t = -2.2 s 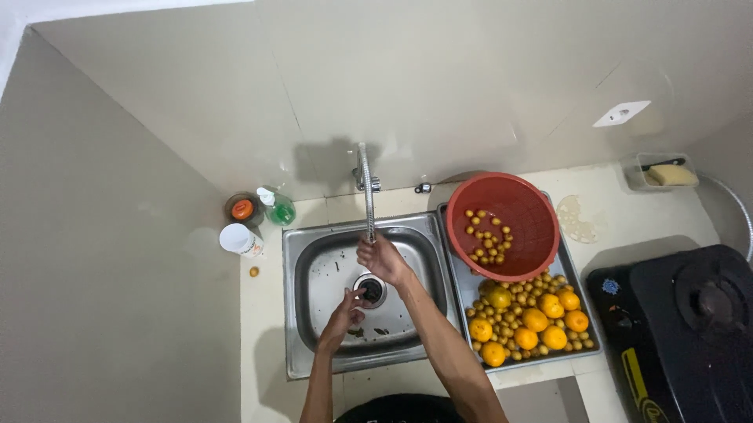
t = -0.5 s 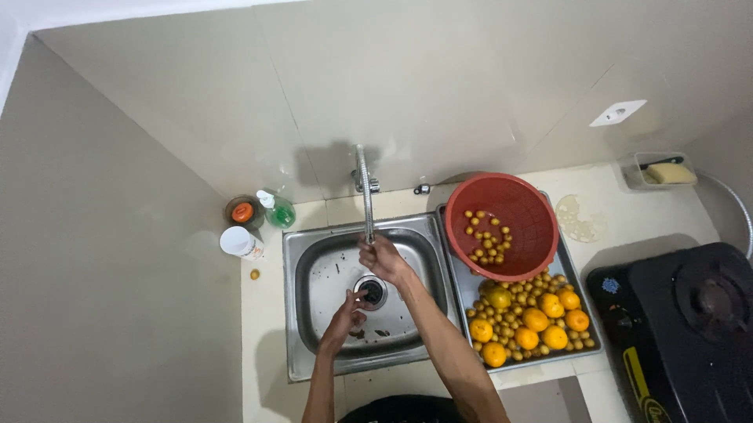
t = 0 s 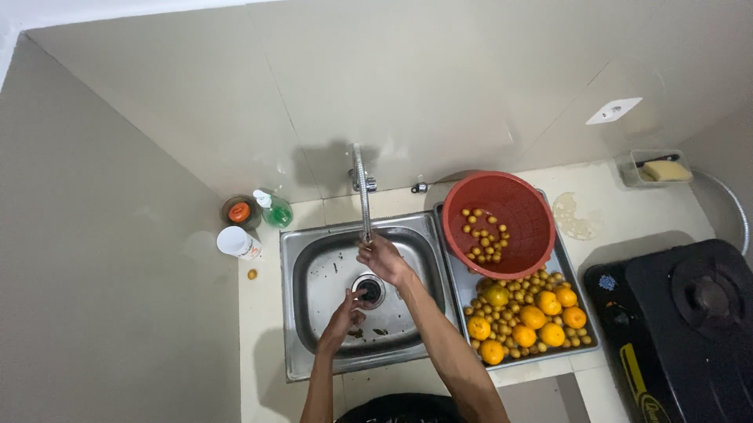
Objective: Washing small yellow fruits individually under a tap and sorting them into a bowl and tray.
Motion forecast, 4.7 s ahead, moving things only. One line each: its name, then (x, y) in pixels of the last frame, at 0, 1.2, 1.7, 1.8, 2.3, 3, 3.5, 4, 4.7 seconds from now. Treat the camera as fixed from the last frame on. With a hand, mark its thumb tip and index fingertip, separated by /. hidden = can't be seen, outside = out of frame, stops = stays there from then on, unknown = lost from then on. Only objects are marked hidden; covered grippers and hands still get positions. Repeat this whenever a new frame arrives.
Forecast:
small yellow fruit: (362, 241) (362, 239) (354, 238) (362, 244) (367, 248) (451, 249) hidden hidden hidden
left hand: (347, 290)/(366, 291) (344, 290)/(363, 292) (342, 275)/(360, 276) (339, 265)/(357, 265) (353, 243)/(364, 237) (366, 285)/(373, 287) (363, 307)/(376, 311) (362, 301)/(376, 303) (365, 293)/(379, 293)
right hand: (366, 230)/(363, 240) (364, 230)/(366, 239) (358, 236)/(353, 232) (364, 239)/(364, 243) (361, 239)/(358, 241) (442, 246)/(445, 231) (531, 295)/(529, 286) (511, 299)/(514, 287) (454, 296)/(451, 293)

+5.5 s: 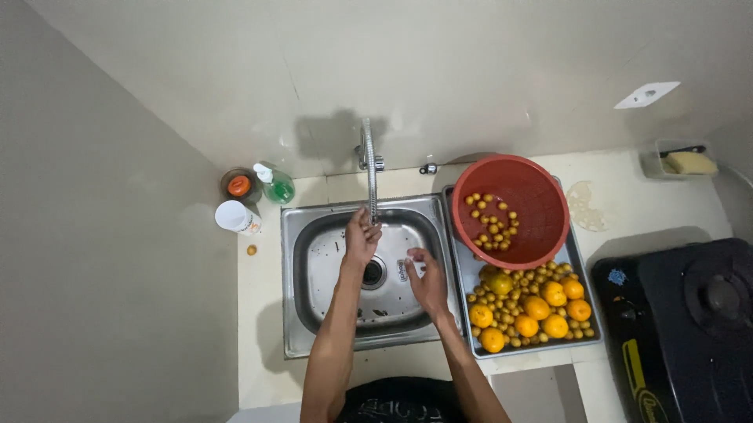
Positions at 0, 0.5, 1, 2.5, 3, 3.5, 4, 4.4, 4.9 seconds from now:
left hand: (364, 207)/(368, 213) (383, 217)/(380, 213) (376, 211)/(382, 208) (366, 206)/(375, 220) (368, 207)/(376, 218) (372, 208)/(376, 208) (374, 213)/(379, 220) (363, 209)/(373, 225) (369, 215)/(377, 224)
right hand: (406, 261)/(408, 252) (409, 279)/(406, 272) (408, 282)/(405, 276) (403, 283)/(398, 277) (404, 281)/(399, 276) (402, 276)/(398, 269) (383, 224)/(380, 210) (391, 214)/(382, 204) (383, 212)/(369, 215)

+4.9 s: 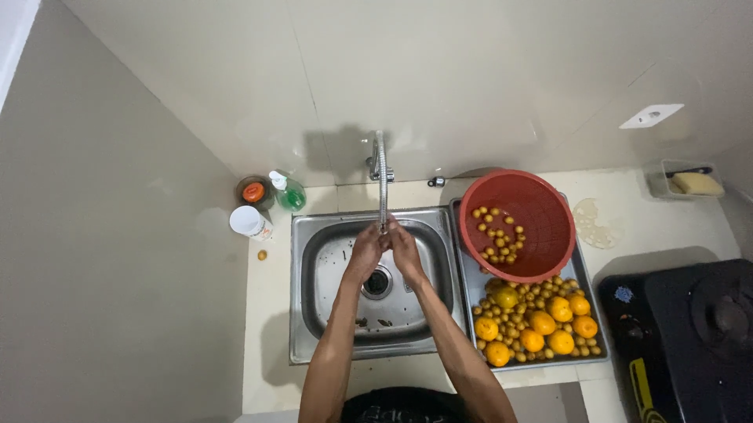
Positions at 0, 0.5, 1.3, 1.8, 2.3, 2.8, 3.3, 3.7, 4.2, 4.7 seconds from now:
small yellow fruit: (385, 233) (382, 234) (379, 236) (379, 245) (399, 233) (380, 237) (418, 240) hidden hidden hidden
left hand: (377, 225)/(385, 233) (371, 227)/(367, 219) (354, 240)/(373, 244) (357, 242)/(375, 246) (367, 242)/(382, 245) (361, 242)/(381, 249) (371, 255)/(384, 261) (392, 267)/(400, 272) (424, 288)/(428, 294) (428, 291)/(433, 297)
right hand: (391, 221)/(377, 224) (382, 235)/(379, 220) (387, 220)/(381, 232) (379, 231)/(377, 239) (404, 233)/(394, 230) (380, 222)/(378, 236) (408, 246)/(409, 240) (503, 249)/(502, 237) (530, 297)/(539, 290) (521, 298)/(525, 289)

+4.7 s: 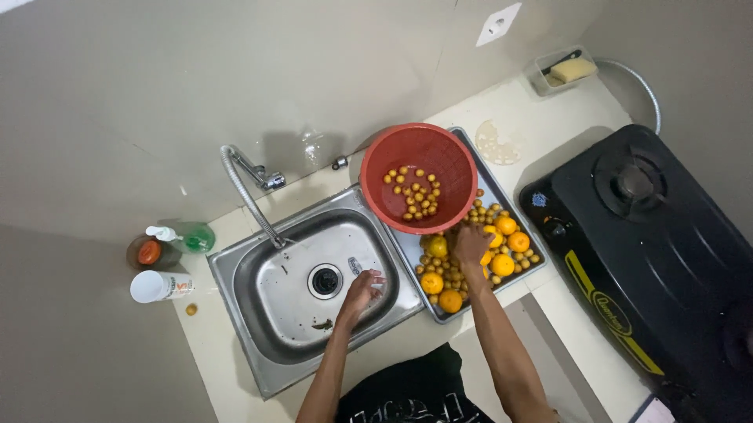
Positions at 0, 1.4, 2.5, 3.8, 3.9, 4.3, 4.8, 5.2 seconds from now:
small yellow fruit: hidden (299, 233) (283, 243) (286, 240) stops
left hand: (371, 270)/(380, 273) (311, 280)/(326, 279) (296, 286)/(312, 284) stops
right hand: (457, 240)/(459, 229) (296, 225)/(300, 236) (278, 229)/(282, 237) (284, 230)/(288, 238) (284, 236)/(288, 239) (284, 227)/(291, 239) (283, 223)/(284, 239) (288, 231)/(288, 241)

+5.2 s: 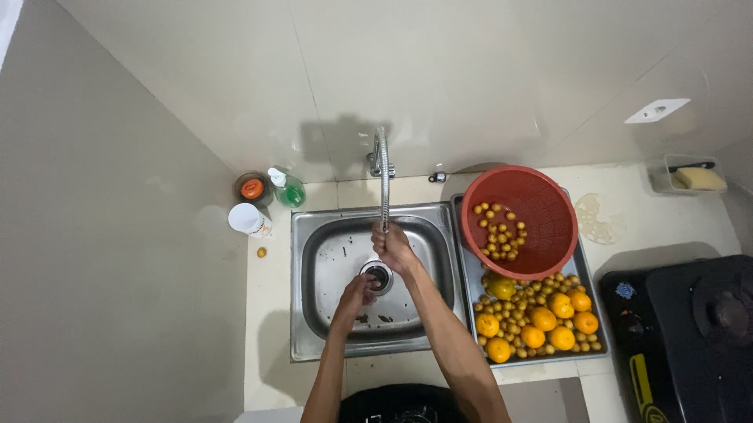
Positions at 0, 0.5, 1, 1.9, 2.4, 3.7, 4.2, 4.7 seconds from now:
left hand: (362, 273)/(374, 277) (361, 273)/(373, 276) (367, 232)/(370, 220) (377, 214)/(385, 235) (383, 215)/(390, 222) (379, 219)/(388, 233) (388, 223)/(388, 227) (394, 231)/(396, 227)
right hand: (382, 223)/(380, 232) (377, 222)/(378, 227) (375, 231)/(378, 223) (419, 253)/(403, 252) (417, 260)/(403, 261) (415, 262)/(400, 265) (417, 263)/(402, 265) (409, 237)/(398, 232)

